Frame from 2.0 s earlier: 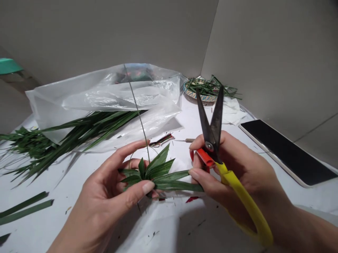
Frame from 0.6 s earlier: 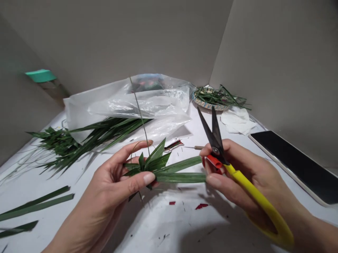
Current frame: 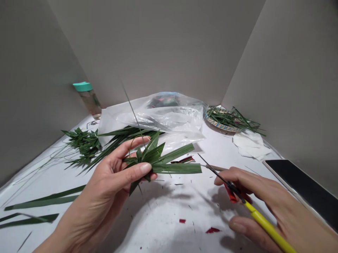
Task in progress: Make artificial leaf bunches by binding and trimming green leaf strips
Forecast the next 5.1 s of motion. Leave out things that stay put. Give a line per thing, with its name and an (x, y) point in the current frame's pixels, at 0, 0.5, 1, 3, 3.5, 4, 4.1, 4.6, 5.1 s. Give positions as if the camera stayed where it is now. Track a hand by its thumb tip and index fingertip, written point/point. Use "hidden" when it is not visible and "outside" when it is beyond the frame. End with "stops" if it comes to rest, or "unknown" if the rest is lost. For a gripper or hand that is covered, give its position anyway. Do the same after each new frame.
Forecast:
woven green leaf bunch with thin stem: (145, 160) (157, 170) (160, 172) (161, 174) (162, 174) (157, 171) (156, 169) (161, 176) (161, 175)
scissors with red and yellow handles: (240, 197) (227, 217) (228, 223) hidden hidden (233, 218) (233, 215) (231, 223) (234, 222)
left hand: (156, 160)/(149, 139) (168, 169)/(160, 148) (171, 173)/(164, 151) (169, 177)/(162, 153) (171, 173)/(167, 154) (168, 163)/(164, 151) (166, 164)/(163, 150) (169, 177)/(164, 154) (168, 176)/(164, 156)
right hand: (220, 210)/(217, 186) (208, 231)/(210, 212) (213, 230)/(221, 232) unknown

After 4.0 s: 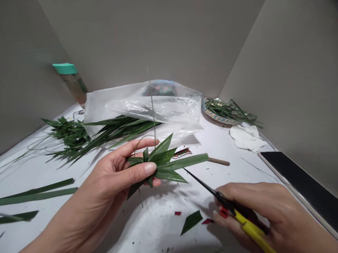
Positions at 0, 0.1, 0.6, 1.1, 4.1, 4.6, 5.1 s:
woven green leaf bunch with thin stem: (152, 162) (150, 161) (156, 168) (156, 167) (161, 174) (161, 174) (160, 168)
scissors with red and yellow handles: (231, 209) (231, 207) (229, 214) (230, 212) hidden (229, 216) (221, 184)
left hand: (164, 154)/(160, 141) (162, 154)/(159, 140) (165, 169)/(160, 145) (164, 168)/(159, 147) (165, 176)/(160, 148) (167, 176)/(161, 153) (165, 169)/(162, 149)
right hand: (210, 210)/(226, 221) (209, 211)/(226, 222) (226, 244)/(211, 207) (231, 248)/(212, 200) unknown

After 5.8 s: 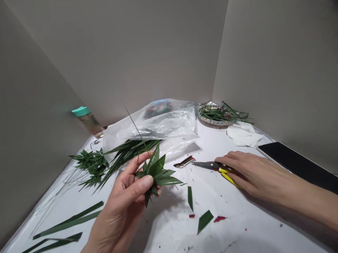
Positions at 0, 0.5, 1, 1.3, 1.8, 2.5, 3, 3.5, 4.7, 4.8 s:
woven green leaf bunch with thin stem: (153, 171) (159, 173) (161, 176) (161, 174) (160, 171) (160, 178) (163, 178) (164, 181) (131, 168) (138, 161)
wide green leaf offcut: (205, 221) (205, 221) (205, 221) (205, 221) (205, 231) hidden hidden hidden hidden hidden
narrow green leaf offcut: (190, 198) (190, 198) (196, 200) (194, 195) (204, 220) (206, 174) (219, 124) hidden hidden hidden
left hand: (155, 172)/(152, 152) (164, 174)/(159, 164) (165, 177)/(156, 166) (168, 176)/(160, 164) (168, 175)/(156, 161) (164, 176)/(155, 162) (165, 179)/(159, 170) (165, 182)/(161, 171) (130, 179)/(90, 176) (133, 177)/(85, 168)
right hand: (224, 169)/(219, 167) (200, 194)/(183, 196) (203, 190)/(197, 197) (203, 192)/(198, 200) (211, 222)/(212, 232) (211, 173)/(209, 179) (215, 128)/(215, 130) (204, 96)/(205, 92) (172, 208)/(143, 226) (176, 199)/(153, 209)

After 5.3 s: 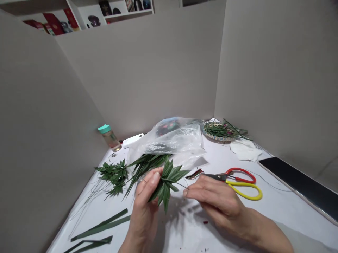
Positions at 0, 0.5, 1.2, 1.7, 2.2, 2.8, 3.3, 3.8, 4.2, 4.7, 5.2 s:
woven green leaf bunch with thin stem: (165, 180) (167, 179) (177, 176) (184, 183) (182, 182) (174, 174) (180, 164) (184, 163) (185, 165) (184, 170) (186, 171)
left hand: (157, 170)/(162, 168) (174, 180)/(170, 172) (176, 184)/(179, 183) (180, 185)/(182, 198) (180, 192)/(184, 187) (176, 184)/(177, 188) (206, 202)/(208, 196) (208, 204)/(207, 202) (169, 178)/(167, 173) (176, 181)/(174, 183) (177, 182)/(176, 189)
right hand: (198, 198)/(183, 199) (192, 196)/(189, 196) (188, 200)/(183, 207) (190, 197)/(186, 201) (189, 197)/(184, 203) (189, 197)/(187, 201) (193, 191)/(191, 193) (195, 190)/(192, 195) (193, 192)/(194, 199) (192, 195)/(193, 200) (193, 199)/(195, 203)

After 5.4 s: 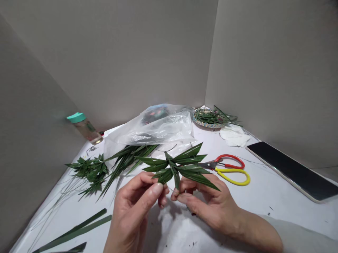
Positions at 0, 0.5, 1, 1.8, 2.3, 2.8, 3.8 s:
woven green leaf bunch with thin stem: (173, 165) (173, 166) (173, 163) (175, 165) (163, 168) (173, 159) (175, 147)
left hand: (161, 181)/(159, 187) (163, 184)/(162, 190) (163, 185)/(162, 190) (173, 188)/(169, 195) (166, 190)/(166, 197) (169, 189)/(169, 192) (179, 187)/(182, 199)
right hand: (178, 193)/(179, 197) (179, 194)/(179, 200) (177, 196)/(176, 204) (174, 198)/(174, 202) unknown

